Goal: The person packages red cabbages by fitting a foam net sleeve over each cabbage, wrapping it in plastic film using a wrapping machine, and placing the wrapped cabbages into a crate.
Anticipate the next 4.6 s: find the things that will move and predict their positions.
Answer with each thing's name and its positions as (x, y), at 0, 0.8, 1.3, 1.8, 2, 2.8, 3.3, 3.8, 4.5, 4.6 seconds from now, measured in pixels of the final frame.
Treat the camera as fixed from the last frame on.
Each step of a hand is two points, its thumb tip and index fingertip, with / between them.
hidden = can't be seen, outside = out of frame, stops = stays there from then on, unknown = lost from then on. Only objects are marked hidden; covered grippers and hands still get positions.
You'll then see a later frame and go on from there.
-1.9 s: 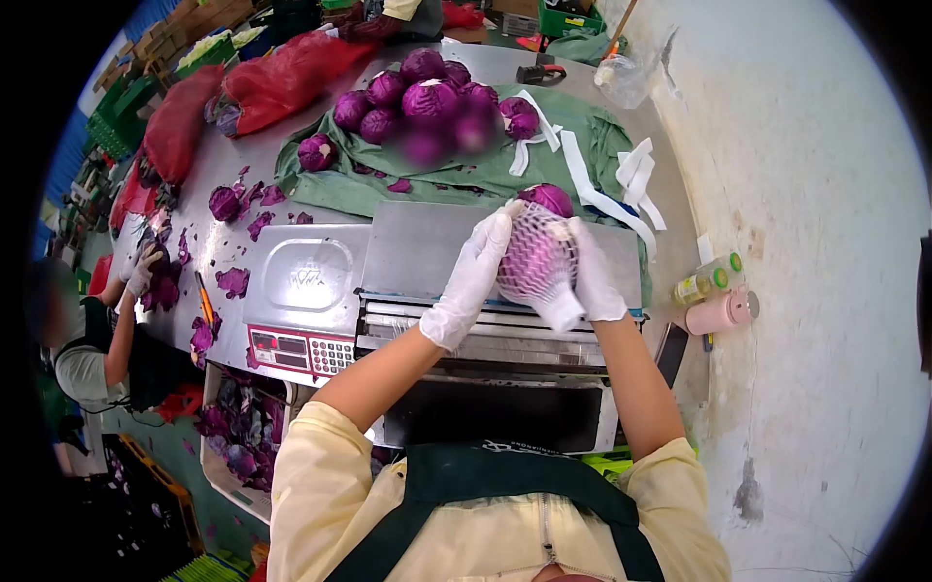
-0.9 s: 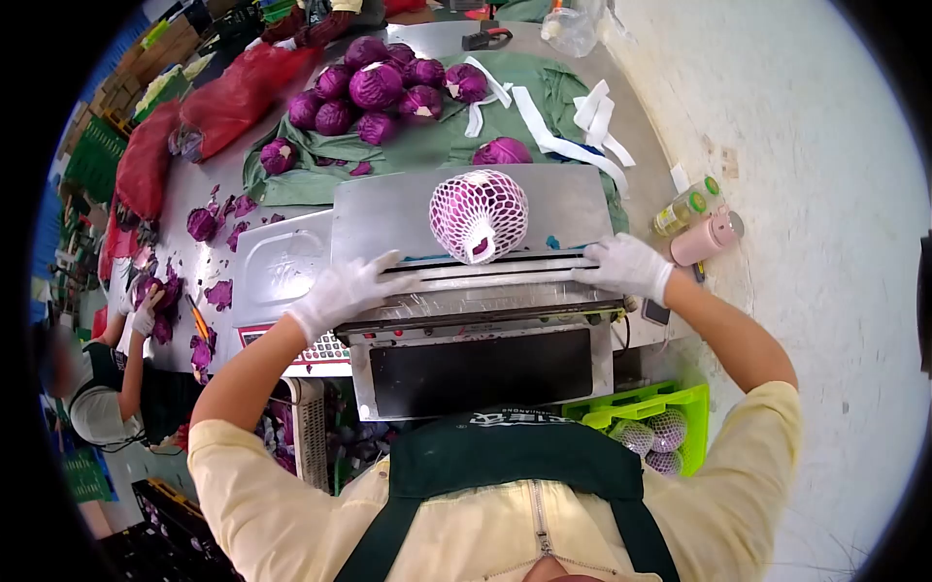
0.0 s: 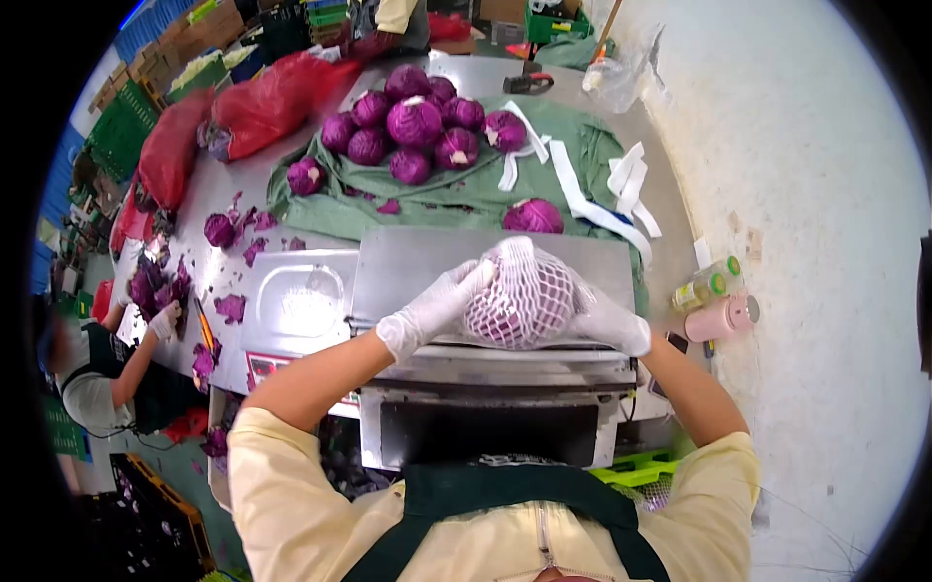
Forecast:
red cabbage in white foam net: (520, 298) (524, 459) (520, 487) outside (468, 545) outside outside outside hidden hidden
red cabbage: (533, 218) (533, 218) (533, 218) (533, 218) (533, 218) (533, 218) (533, 218) (533, 218) (524, 199) (494, 178)
clear plastic film sheet: (520, 308) (504, 468) (522, 494) outside (471, 555) outside outside outside hidden hidden
left hand: (497, 283)/(506, 266) (432, 467)/(438, 478) (493, 483)/(501, 480) (483, 511)/(513, 532) (447, 472)/(492, 502) (618, 558)/(613, 554) (586, 518)/(589, 499) (529, 219)/(524, 175) (536, 171)/(530, 180) (499, 149)/(496, 160)
right hand: (546, 332)/(536, 261) (595, 475)/(585, 475) (537, 486)/(532, 478) (473, 535)/(442, 530) (538, 516)/(527, 495) outside (659, 565)/(665, 561) (620, 429)/(625, 423) (687, 322)/(684, 316) (659, 252)/(660, 246)

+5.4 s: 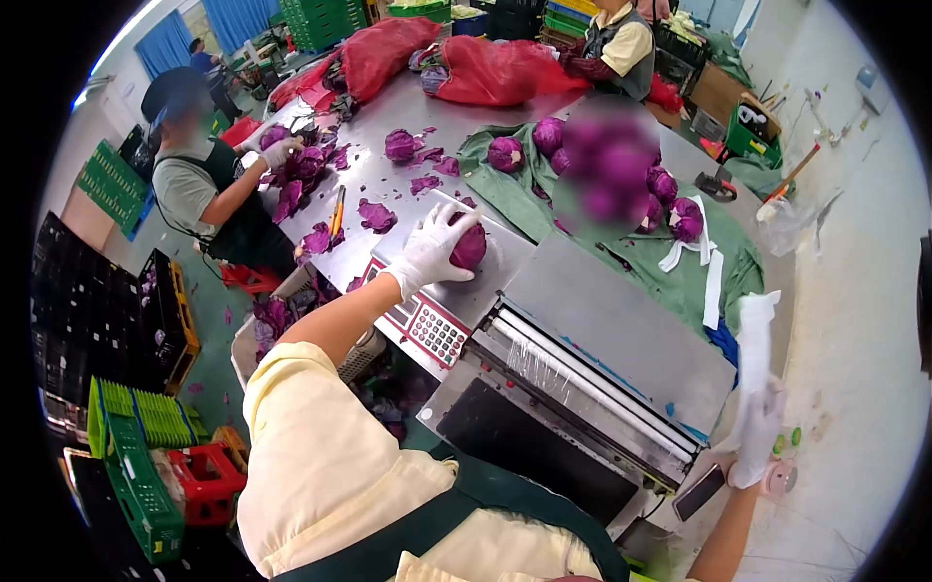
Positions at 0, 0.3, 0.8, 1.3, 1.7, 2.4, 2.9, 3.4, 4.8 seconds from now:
red cabbage: (463, 242) (453, 237) (453, 237) (453, 237) (453, 237) (395, 333) (553, 430) (654, 357) (663, 353)
white foam net sleeve: (754, 364) (620, 392) (553, 490) (497, 357) (456, 219) (415, 348) (559, 418) (652, 358) (665, 351)
left hand: (469, 268)/(476, 209) (468, 257)/(462, 231) (538, 393)/(536, 392) (469, 374)/(480, 381) (399, 209)/(395, 209) (403, 275)/(435, 295) (517, 334)/(550, 346) (657, 355)/(660, 301) (600, 348)/(631, 288)
right hand: (755, 390)/(755, 387) (641, 424)/(645, 423) (571, 423)/(566, 399) (535, 325)/(535, 309) (489, 196)/(499, 207) (428, 314)/(427, 327) (638, 421)/(617, 382) (688, 337)/(682, 322) (744, 386)/(747, 371)

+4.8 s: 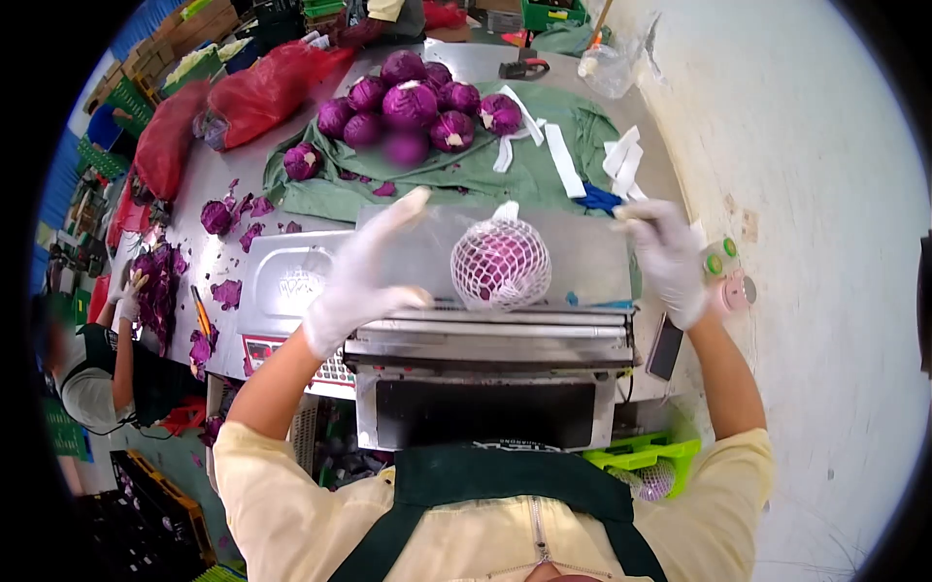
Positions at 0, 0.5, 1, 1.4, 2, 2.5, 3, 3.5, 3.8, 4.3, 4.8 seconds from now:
red cabbage: (499, 263) (520, 360) (519, 434) (522, 472) (479, 505) (519, 557) (601, 525) hidden hidden hidden hidden
large red cabbage: (409, 106) (409, 106) (409, 106) (409, 106) (409, 106) (409, 106) (409, 106) (409, 106) (409, 106) (413, 105) (319, 177)
white foam net sleeve: (499, 260) (520, 359) (519, 433) (522, 471) (479, 505) (519, 557) (601, 525) hidden hidden hidden hidden
clear plastic film sheet: (521, 255) (517, 359) (511, 427) (511, 474) (485, 505) (523, 558) (601, 525) hidden hidden hidden hidden
left hand: (429, 299)/(424, 223) (498, 309)/(512, 340) (455, 463)/(453, 442) (412, 452)/(423, 462) (508, 466)/(511, 458) (566, 501)/(575, 482) (553, 477)/(559, 467) (397, 295)/(381, 256) (399, 122)/(356, 108) (423, 105)/(386, 85) (297, 167)/(301, 157)
right hand: (624, 240)/(617, 225) (568, 381)/(541, 342) (575, 440)/(550, 439) (605, 456)/(594, 471) (497, 481)/(486, 468) (585, 570)/(565, 527) (602, 525)/(616, 512) (610, 424)/(623, 412) (611, 413)/(616, 409) (610, 416)/(610, 413) (619, 410)/(623, 405)

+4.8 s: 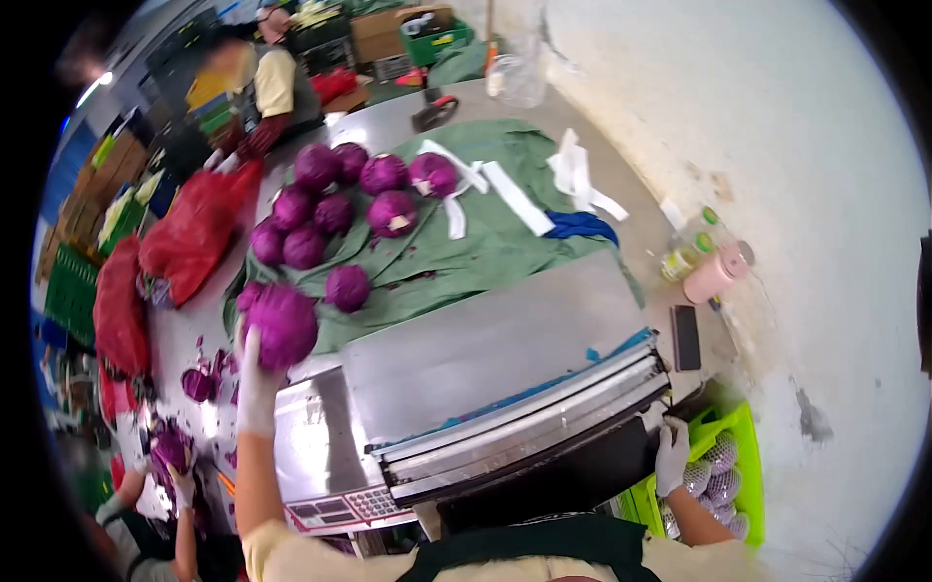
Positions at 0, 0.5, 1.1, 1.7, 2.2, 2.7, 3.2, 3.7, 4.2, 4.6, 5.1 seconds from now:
large red cabbage: (280, 326) (310, 442) (316, 454) (321, 471) (321, 471) (321, 471) (321, 471) (342, 455) outside outside (584, 506)
white foam net sleeve: (574, 175) (580, 179) (622, 229) (546, 520) (528, 471) (573, 510) (462, 503) (331, 422) (427, 562) (450, 558) (569, 467)
left hand: (252, 330)/(251, 312) (307, 462)/(258, 430) (333, 480)/(276, 466) (527, 563)/(495, 547) (524, 575)/(490, 560) (464, 551)/(457, 546) (414, 573)/(423, 565) (302, 485)/(304, 481) (303, 551)/(354, 537) (327, 564)/(369, 556) (463, 550)/(481, 505)
right hand: (670, 424)/(671, 417) (610, 215)/(608, 204) (653, 229)/(650, 227) (622, 537)/(604, 534) (541, 522)/(536, 523) (474, 555)/(449, 534) (400, 506)/(382, 492) (297, 420)/(321, 417) outside (456, 563)/(447, 551) (636, 478)/(593, 474)

